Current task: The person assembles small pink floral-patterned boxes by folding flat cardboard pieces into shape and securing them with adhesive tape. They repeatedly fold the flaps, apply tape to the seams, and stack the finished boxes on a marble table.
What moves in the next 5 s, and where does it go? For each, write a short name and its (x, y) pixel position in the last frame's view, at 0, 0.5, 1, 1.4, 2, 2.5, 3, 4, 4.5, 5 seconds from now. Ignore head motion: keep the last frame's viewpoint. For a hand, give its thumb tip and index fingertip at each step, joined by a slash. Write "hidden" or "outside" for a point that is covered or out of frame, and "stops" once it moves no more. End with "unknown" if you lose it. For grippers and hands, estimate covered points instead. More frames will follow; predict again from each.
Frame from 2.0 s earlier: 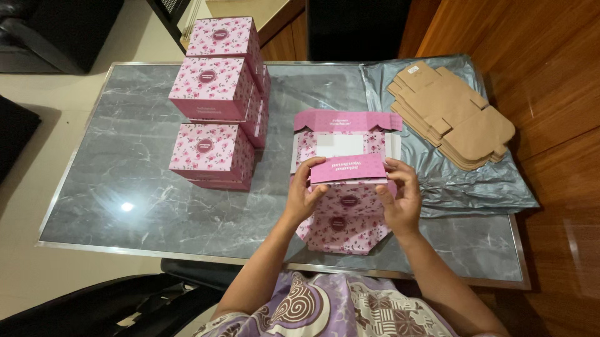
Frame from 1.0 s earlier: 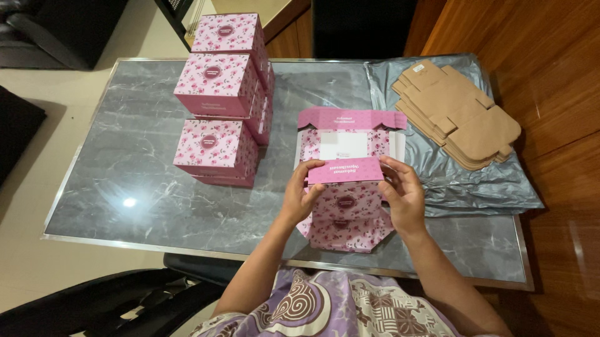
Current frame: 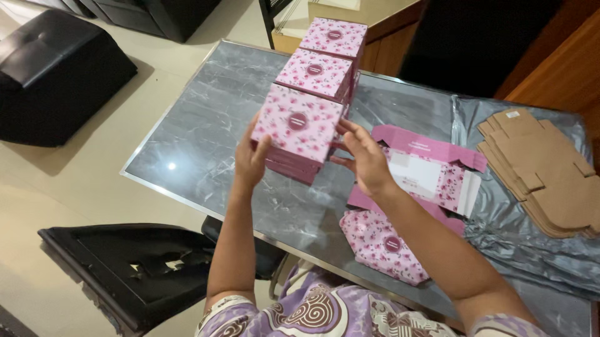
pink floral box: (297, 124) (283, 119) (293, 118) stops
pink floral cardboard box blank: (417, 192) (417, 192) (417, 192) (417, 192) (417, 192) (417, 192) (422, 205) (495, 145) (439, 168) (442, 164)
left hand: (268, 136)/(263, 112) (255, 125)/(253, 108) (246, 143)/(266, 134) (254, 164)/(240, 156) (377, 205)/(376, 189) (362, 237)/(366, 205) (351, 241)/(359, 227) (431, 238)/(444, 201) (375, 217)/(393, 209) (391, 234)/(388, 224)
right hand: (349, 134)/(339, 123) (327, 133)/(321, 121) (382, 158)/(373, 148) (441, 197)/(440, 183) (401, 252)/(410, 222) (397, 244)/(408, 214) (384, 258)/(389, 225) (495, 225)/(489, 210) (440, 251)/(444, 241) (424, 239)/(430, 234)

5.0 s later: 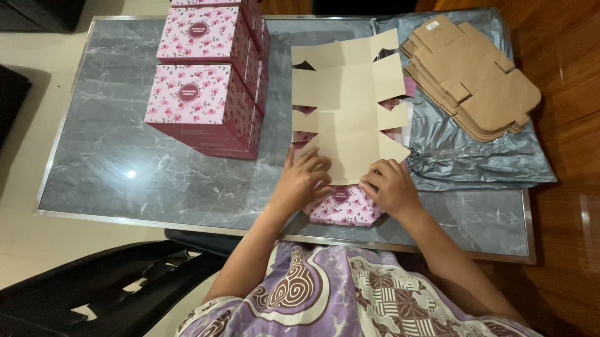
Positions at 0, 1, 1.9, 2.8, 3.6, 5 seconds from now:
pink floral cardboard box blank: (348, 110) (349, 109) (342, 105) (343, 110) (346, 126) (349, 152)
left hand: (329, 192)/(325, 184) (335, 183)/(325, 169) (350, 193)/(340, 152) (323, 166)/(291, 131) (337, 169)/(334, 135) (332, 142)/(335, 124)
right hand: (361, 187)/(365, 181) (370, 179)/(382, 172) (355, 192)/(365, 157) (367, 163)/(368, 139) (357, 169)/(357, 149) (371, 144)/(367, 136)

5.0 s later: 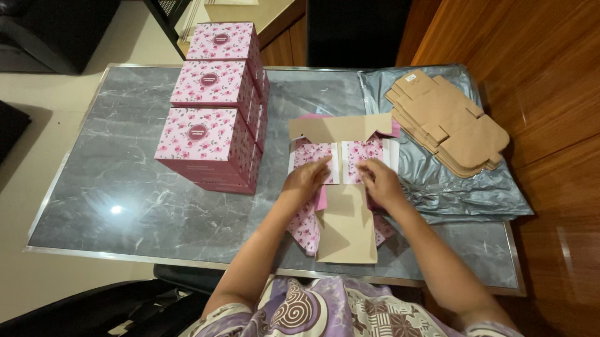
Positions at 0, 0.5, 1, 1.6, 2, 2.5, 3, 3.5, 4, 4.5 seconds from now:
pink floral cardboard box blank: (343, 183) (344, 185) (345, 184) (345, 184) (344, 183) (345, 183) (338, 190) (335, 166) (355, 194) (332, 164)
left hand: (327, 174)/(330, 157) (328, 173)/(293, 134) (333, 173)/(317, 125) (343, 161)/(321, 117) (324, 164)/(299, 126) (300, 166)/(291, 139) (297, 164)/(283, 140) (296, 173)/(273, 152) (313, 190)/(318, 180) (289, 180)/(293, 178)
right hand: (363, 176)/(360, 168) (360, 169)/(360, 148) (359, 167)/(350, 149) (351, 155)/(350, 133) (330, 135)/(322, 108) (351, 130)/(348, 106) (349, 151)/(344, 129) (346, 215)/(341, 191) (347, 206)/(346, 185) (376, 199)/(398, 166)

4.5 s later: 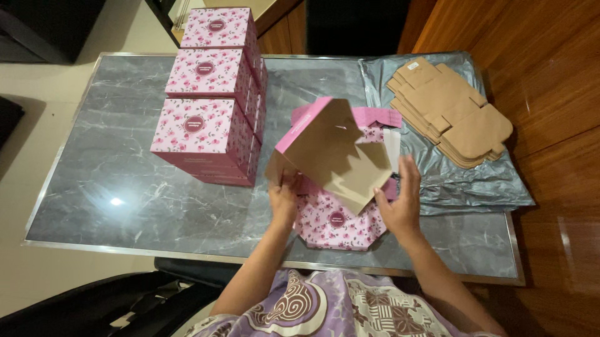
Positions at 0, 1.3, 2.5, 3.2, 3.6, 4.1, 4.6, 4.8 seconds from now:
pink floral cardboard box blank: (333, 157) (326, 149) (351, 172) (346, 169) (347, 162) (344, 165) (341, 159) (342, 156)
left hand: (289, 174)/(294, 172) (318, 197)/(325, 194) (308, 193)/(310, 173) (309, 192)/(315, 175) (357, 179)/(362, 157) (364, 181)/(365, 155) (358, 181)/(362, 179) (364, 181)/(366, 162)
right hand: (377, 191)/(399, 159) (369, 177)/(380, 150) (384, 196)/(382, 176) (367, 256)/(360, 202) (370, 241)/(355, 213) (366, 239)/(370, 214) (375, 222)/(382, 198) (378, 215)/(383, 193)

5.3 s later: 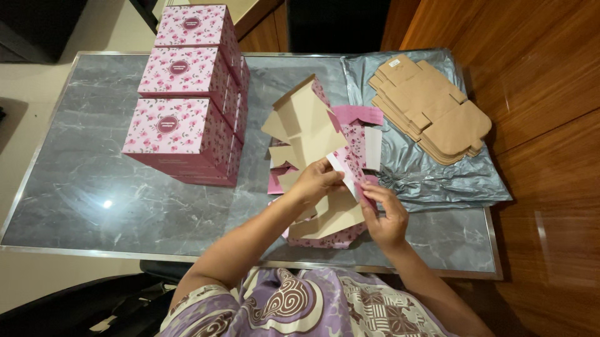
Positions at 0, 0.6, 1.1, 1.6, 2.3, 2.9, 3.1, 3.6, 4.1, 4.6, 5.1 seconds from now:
pink floral cardboard box blank: (317, 154) (315, 150) (313, 149) (322, 159) (316, 154) (316, 150) (314, 150) (316, 144) (312, 147) (302, 149) (313, 144)
left hand: (343, 173)/(348, 163) (349, 178)/(355, 174) (357, 174)/(361, 169) (299, 185)/(322, 171) (317, 176)/(318, 171) (331, 173)/(330, 168) (331, 177)/(331, 172) (315, 182)/(317, 181) (282, 173)/(290, 170) (331, 202)/(320, 185) (295, 193)/(300, 176)
right hand: (362, 199)/(366, 192) (361, 192)/(362, 184) (361, 188)/(369, 168) (372, 175)/(382, 153) (348, 198)/(351, 193) (353, 176)/(357, 174) (351, 179)/(354, 176) (336, 194)/(339, 184) (352, 160)/(353, 147) (342, 167)/(347, 148) (353, 153)/(351, 148)

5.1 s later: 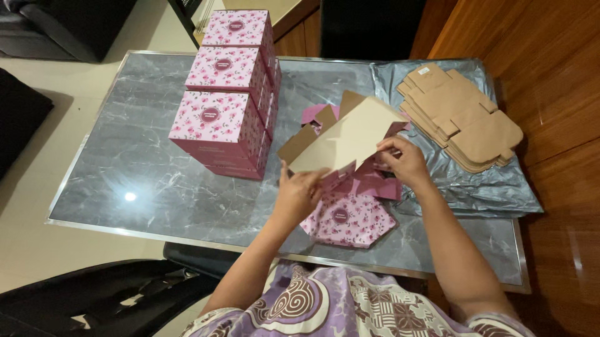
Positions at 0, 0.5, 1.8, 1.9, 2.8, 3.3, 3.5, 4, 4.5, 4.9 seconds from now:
pink floral cardboard box blank: (342, 142) (363, 137) (348, 136) (357, 133) (356, 150) (359, 164) (359, 162) (360, 159) (359, 155) (358, 154)
left hand: (322, 189)/(328, 172) (330, 179)/(345, 166) (346, 174)/(350, 161) (349, 167)/(349, 146) (337, 153)/(349, 166) (354, 176)/(370, 186) (337, 170)/(348, 165) (340, 171)/(350, 159) (340, 174)/(355, 167) (353, 176)/(372, 172)
right hand: (380, 154)/(379, 149) (373, 157)/(376, 153) (361, 179)/(358, 162) (358, 177)/(361, 158) (364, 191)/(367, 177) (378, 171)/(377, 161) (377, 169)/(379, 157) (373, 171)/(377, 156) (373, 174)/(371, 166) (375, 169)/(375, 170)

